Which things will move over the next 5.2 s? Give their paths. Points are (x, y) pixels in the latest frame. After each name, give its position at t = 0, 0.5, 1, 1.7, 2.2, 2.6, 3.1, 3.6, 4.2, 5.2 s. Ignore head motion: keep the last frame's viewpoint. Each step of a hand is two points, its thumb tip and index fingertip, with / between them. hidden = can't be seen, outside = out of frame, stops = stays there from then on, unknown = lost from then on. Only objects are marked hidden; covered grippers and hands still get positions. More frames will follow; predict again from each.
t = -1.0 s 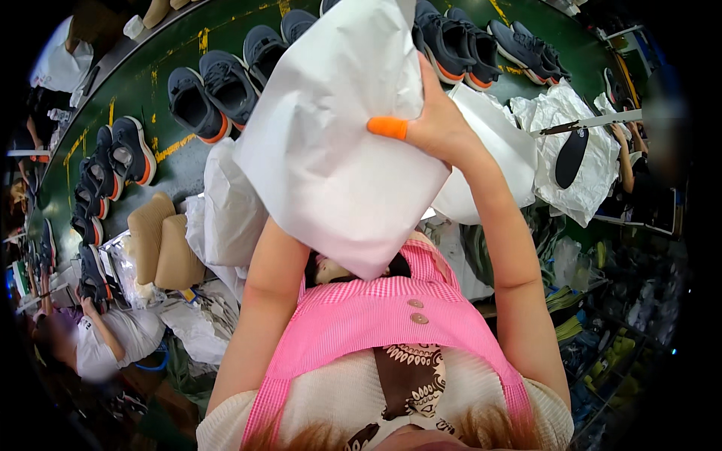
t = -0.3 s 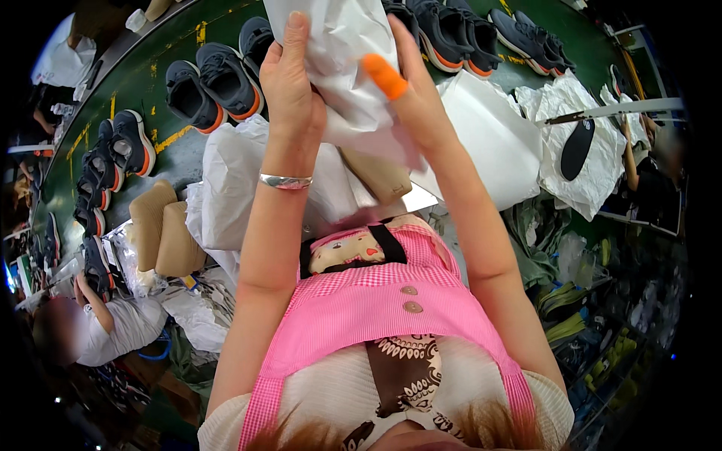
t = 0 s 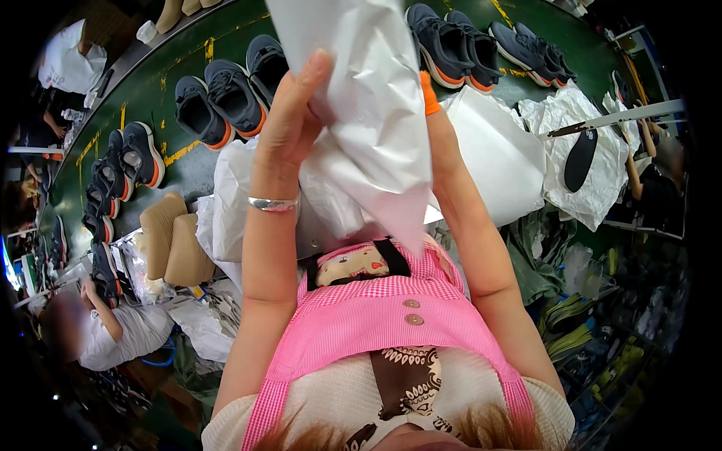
white paper-wrapped shoe insert: (361, 101) (303, 81) (291, 80) (236, 94) (297, 104) (293, 96) (260, 107) (227, 115) (307, 77) (198, 110)
gray sneaker with orange heel: (202, 112) (202, 112) (202, 112) (202, 112) (202, 112) (202, 112) (202, 112) (154, 125) (240, 93) (217, 120)
left hand: (317, 48)/(340, 46) (268, 67)/(286, 49) (229, 62)/(256, 43) (233, 115)/(237, 73) (290, 120)/(306, 94) (279, 105)/(294, 91) (253, 73)/(205, 53) (201, 111)/(189, 124) (298, 92)/(291, 89) (219, 104)/(219, 97)
right hand: (421, 73)/(370, 77) (382, 115)/(386, 66) (366, 104)/(382, 57) (366, 127)/(354, 113) (407, 106)/(375, 99) (363, 116)/(357, 105) (344, 130)/(363, 81) (294, 97)/(304, 55) (356, 64)/(382, 47) (237, 103)/(239, 70)

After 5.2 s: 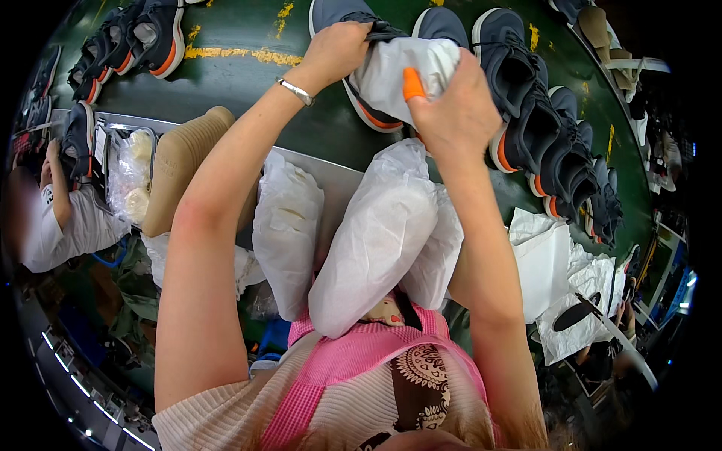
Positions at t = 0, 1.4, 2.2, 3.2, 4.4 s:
white paper-wrapped shoe insert: (404, 73) (360, 56) (363, 53) (421, 89) (421, 89)
gray sneaker with orange heel: (355, 62) (361, 86) (350, 75) (410, 82) (410, 82)
stack of white wrapped shoe inserts: (375, 237) (375, 237) (375, 237) (397, 260) (369, 257)
white paper-wrapped shoe insert: hidden hidden (327, 183) (304, 239) hidden
tan cardboard shoe insert: (472, 266) (472, 266) (472, 266) (472, 266) (479, 284)
left hand: (364, 40)/(366, 28) (370, 25)/outside (348, 68)/(318, 82) (354, 298)/(344, 177) (515, 224)/(479, 223)
right hand: (419, 82)/(462, 53) (375, 48)/(392, 10) (385, 31)/(401, 1) (458, 213)/(461, 190) (472, 254)/(481, 240)

